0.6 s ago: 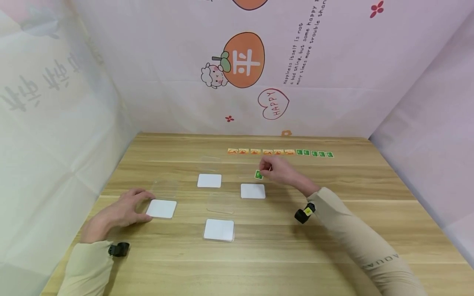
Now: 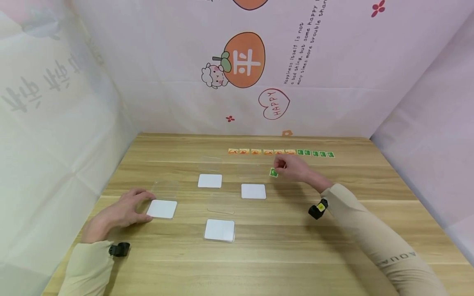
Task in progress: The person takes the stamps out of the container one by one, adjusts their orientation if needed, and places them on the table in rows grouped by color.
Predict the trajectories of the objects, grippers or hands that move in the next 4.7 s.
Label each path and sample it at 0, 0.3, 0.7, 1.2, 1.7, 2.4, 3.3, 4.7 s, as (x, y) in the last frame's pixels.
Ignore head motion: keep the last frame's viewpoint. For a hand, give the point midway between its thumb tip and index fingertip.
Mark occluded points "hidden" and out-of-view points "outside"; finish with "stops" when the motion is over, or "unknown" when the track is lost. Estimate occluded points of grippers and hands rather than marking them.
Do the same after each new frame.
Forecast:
small green stamp: (274, 173) (279, 172) (286, 171) (295, 172) (303, 169) (310, 165) (318, 162) (332, 161)
right hand: (281, 170) (286, 169) (294, 168) (302, 168) (309, 166) (315, 163) (323, 160) (339, 157)

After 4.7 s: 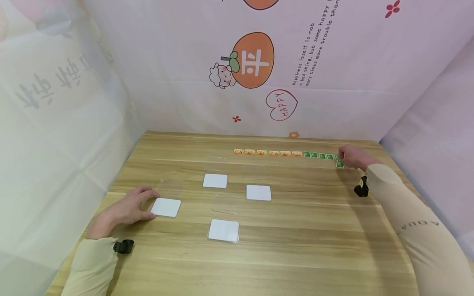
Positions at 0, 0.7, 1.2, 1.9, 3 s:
small green stamp: (340, 164) (347, 161) (350, 159) (345, 158) hidden
right hand: (347, 160) (353, 156) (356, 155) (350, 156) unknown

